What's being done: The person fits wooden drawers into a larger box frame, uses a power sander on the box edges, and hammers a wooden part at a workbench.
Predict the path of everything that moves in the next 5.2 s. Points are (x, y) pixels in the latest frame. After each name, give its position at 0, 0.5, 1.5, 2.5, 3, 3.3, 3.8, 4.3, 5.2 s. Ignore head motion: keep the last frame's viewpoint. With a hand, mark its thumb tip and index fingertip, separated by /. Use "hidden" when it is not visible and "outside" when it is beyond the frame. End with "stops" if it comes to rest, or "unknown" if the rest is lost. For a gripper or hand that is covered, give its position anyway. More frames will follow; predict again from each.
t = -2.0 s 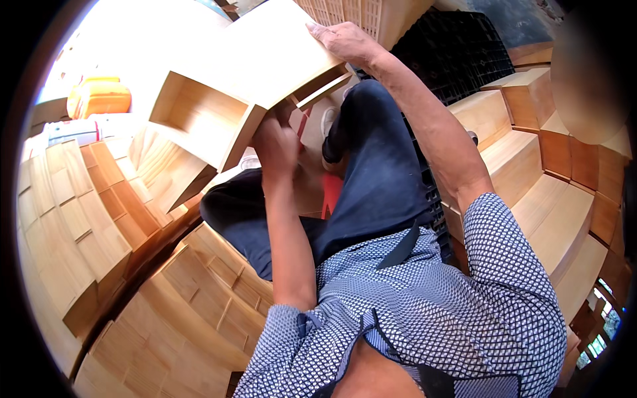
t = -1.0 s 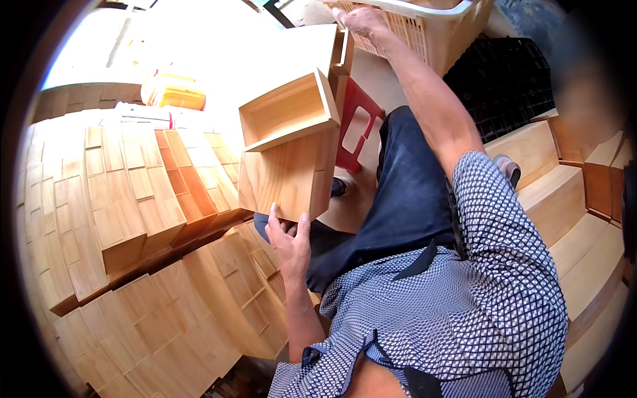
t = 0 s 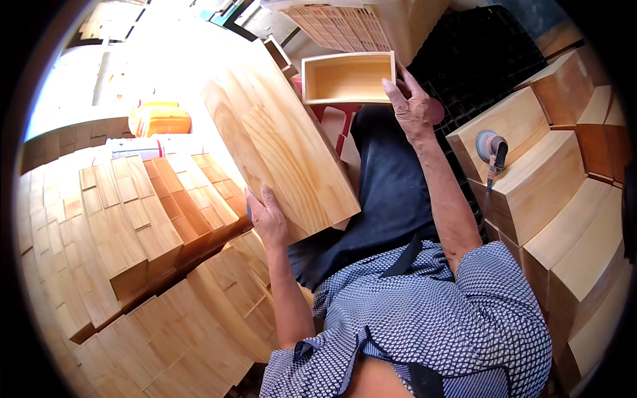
wooden box frame with drawer slots: (279, 149) (278, 155) (276, 152) (280, 165) (285, 160) (285, 158) (287, 157) (286, 161) (289, 164)
small wooden drawer: (348, 78) (331, 66) (314, 70) (288, 97) (292, 99) (293, 97) (294, 99) (295, 102) (301, 95)
small wooden drawer: (279, 55) (279, 55) (279, 55) (279, 55) (279, 55) (279, 55) (278, 36) (274, 42) (276, 50)
round power sander: (492, 148) (492, 148) (492, 148) (492, 148) (490, 147) (472, 127) (305, 52) (300, 51) (317, 62)
left hand: (267, 188)/(248, 183) (248, 180)/(241, 172) (249, 181)/(243, 174) (278, 83)/(275, 74) (274, 79)/(283, 65) (279, 77)/(284, 63) (278, 80)/(291, 66) (279, 80)/(290, 70) (291, 73)/(280, 71)
right hand: (386, 81)/(395, 63) (368, 64)/(372, 48) (337, 57)/(341, 47) (343, 96)/(343, 93) (488, 146)/(504, 139) (478, 127)/(482, 125) (303, 44)/(314, 49) (301, 45)/(309, 46) (316, 56)/(323, 60)

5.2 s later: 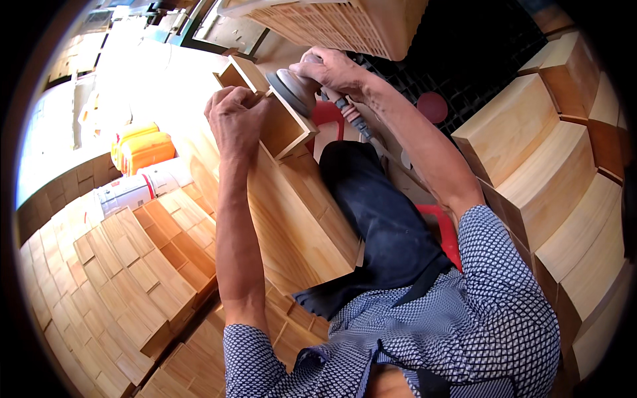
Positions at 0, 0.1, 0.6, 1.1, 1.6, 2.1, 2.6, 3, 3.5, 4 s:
wooden box frame with drawer slots: (287, 204) (286, 204) (279, 205) (283, 199) (273, 198) (269, 193) (268, 192) (263, 192) (273, 198) (278, 197)
small wooden drawer: (284, 124) (282, 124) (278, 128) (280, 147) (208, 235) stops
small wooden drawer: (242, 76) (242, 76) (243, 78) (234, 78) (218, 100) (224, 98) (224, 98) (224, 98) (224, 98) (215, 111)
round power sander: (296, 90) (307, 104) (322, 69) (491, 132) (501, 149) (507, 159) stops
left hand: (267, 100)/(253, 100) (268, 102)/(254, 102) (254, 96)/(231, 68) (256, 117)/(257, 76) (243, 107)/(237, 99) (196, 158)/(168, 165) (226, 223)/(245, 210) (236, 236)/(253, 218) (224, 206)/(226, 183) (231, 151)/(194, 147)
right hand: (293, 74)/(303, 75) (308, 88)/(317, 88) (335, 44)/(329, 46) (487, 124)/(502, 123) (503, 142)/(520, 143) (475, 110)/(484, 104) (297, 130)/(312, 126) (289, 163)/(298, 164) (307, 218)/(313, 183) (311, 220)/(313, 187)

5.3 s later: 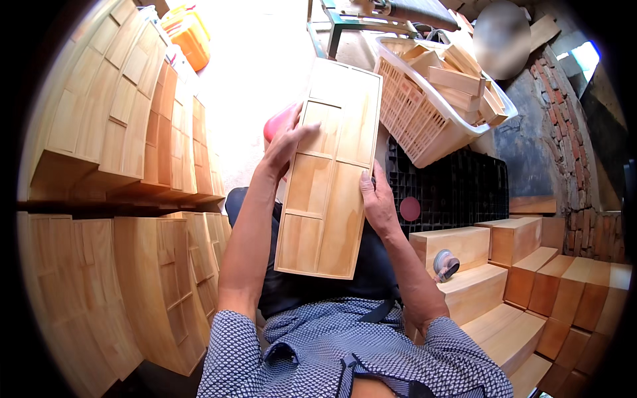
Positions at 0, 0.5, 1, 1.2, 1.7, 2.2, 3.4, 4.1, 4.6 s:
wooden box frame with drawer slots: (331, 167) (341, 176) (339, 181) (336, 180) (337, 181) (337, 182) (341, 186) stops
small wooden drawer: (328, 84) (328, 84) (328, 84) (328, 84) (328, 84) (328, 84) (338, 91) (344, 92) (347, 96)
left hand: (318, 125)/(311, 104) (291, 167)/(305, 169) (291, 162)/(305, 167) (287, 163)/(303, 167) (291, 162)/(309, 169) (289, 163)/(305, 170) (337, 131)/(344, 114) (339, 122)/(342, 118) (337, 129)/(342, 127)
right hand: (363, 174)/(367, 156) (379, 191)/(379, 172) (375, 202)/(377, 182) (372, 201)/(380, 181) (355, 167)/(394, 141) (352, 165)/(397, 143) (353, 135)/(357, 117) (351, 124)/(353, 119) (348, 130)/(353, 126)

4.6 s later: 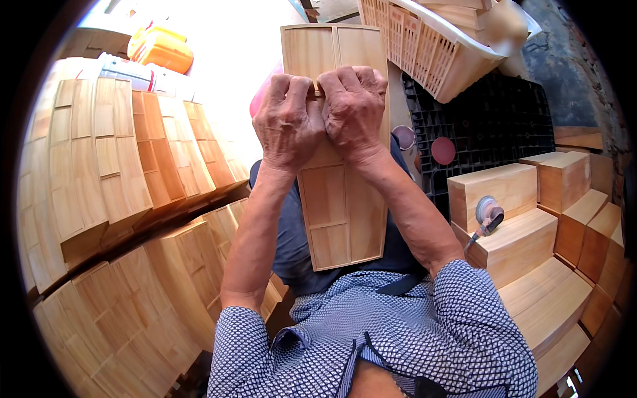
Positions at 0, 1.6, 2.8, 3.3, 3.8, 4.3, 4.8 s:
wooden box frame with drawer slots: (335, 159) (333, 147) (346, 159) (321, 147) (320, 142) (329, 140) (338, 141)
small wooden drawer: (309, 54) (288, 51) stops
left hand: (305, 97)/(310, 93) (281, 117)/(305, 109) (289, 120)/(313, 118) (265, 92)/(295, 83) (276, 56)/(283, 57) (289, 62)/(288, 57) (286, 137)/(307, 139)
right hand: (319, 94)/(323, 87) (375, 96)/(369, 84) (394, 116)/(386, 100) (350, 113)/(358, 85) (350, 120)/(364, 92) (363, 118)/(376, 92) (380, 121)/(379, 100)

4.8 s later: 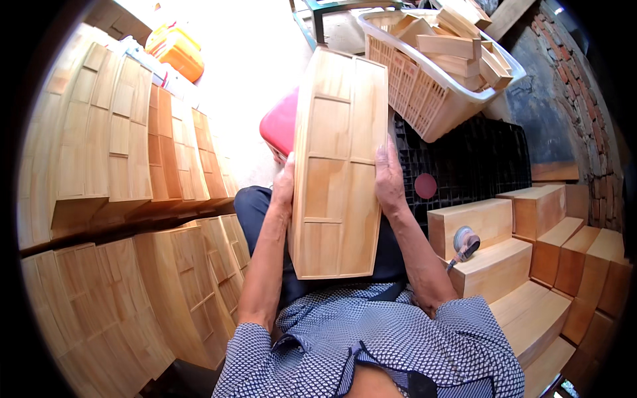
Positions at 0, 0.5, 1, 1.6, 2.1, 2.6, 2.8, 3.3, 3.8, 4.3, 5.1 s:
wooden box frame with drawer slots: (338, 164) (327, 164) (318, 154) (336, 155) (348, 163) (323, 155) (321, 152) (367, 159) (312, 147) (309, 157) (318, 151)
small wooden drawer: (329, 127) (329, 127) (329, 127) (395, 155) (414, 182) (415, 175) (449, 198) (514, 164) (442, 75) (440, 98) (433, 96)
left hand: (290, 157)/(307, 162) (289, 161)/(270, 156) (279, 124)/(267, 126) (298, 122)/(286, 110) (324, 137)/(312, 117) (300, 120)/(295, 108) (296, 118)/(292, 107) (416, 195)/(398, 158) (350, 142)/(343, 135) (347, 113)/(343, 103) (350, 112)/(344, 100)
right hand: (378, 149)/(377, 132) (383, 158)/(364, 146) (364, 165)/(359, 164) (366, 139)/(394, 138) (403, 164)/(386, 154) (402, 172)/(402, 163) (436, 210)/(432, 194) (492, 169)/(477, 154) (443, 86)/(420, 71) (440, 100)/(414, 87) (437, 98)/(406, 87)

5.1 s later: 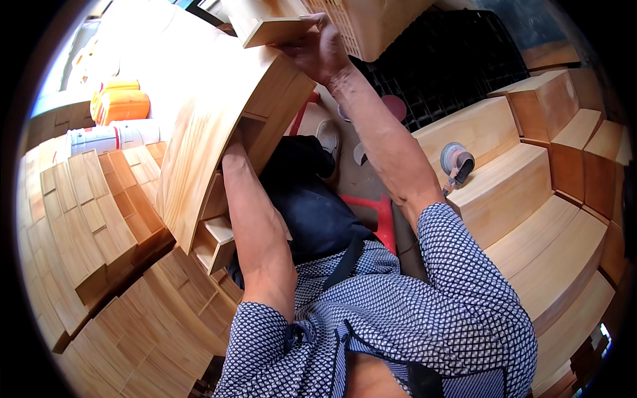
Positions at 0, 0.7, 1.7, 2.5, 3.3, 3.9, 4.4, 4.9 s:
small wooden drawer: (271, 25) (281, 23) (274, 17) (269, 16) (266, 28) (266, 29) (304, 21) (328, 24)
small wooden drawer: (270, 88) (270, 88) (270, 88) (270, 88) (270, 88) (270, 88) (290, 87) (288, 84)
left hand: (234, 88)/(226, 79) (242, 81)/(232, 70) (233, 84)/(221, 69) (230, 84)/(219, 71) (230, 76)/(221, 65) (231, 78)/(223, 67) (239, 84)/(232, 74) (284, 145)/(269, 131)
right hand: (310, 16)/(276, 27) (323, 16)/(286, 23) (305, 15)/(279, 22) (313, 8)/(276, 26) (316, 2)/(274, 20) (317, 3)/(276, 20) (348, 8)/(300, 18) (368, 33)/(332, 32)

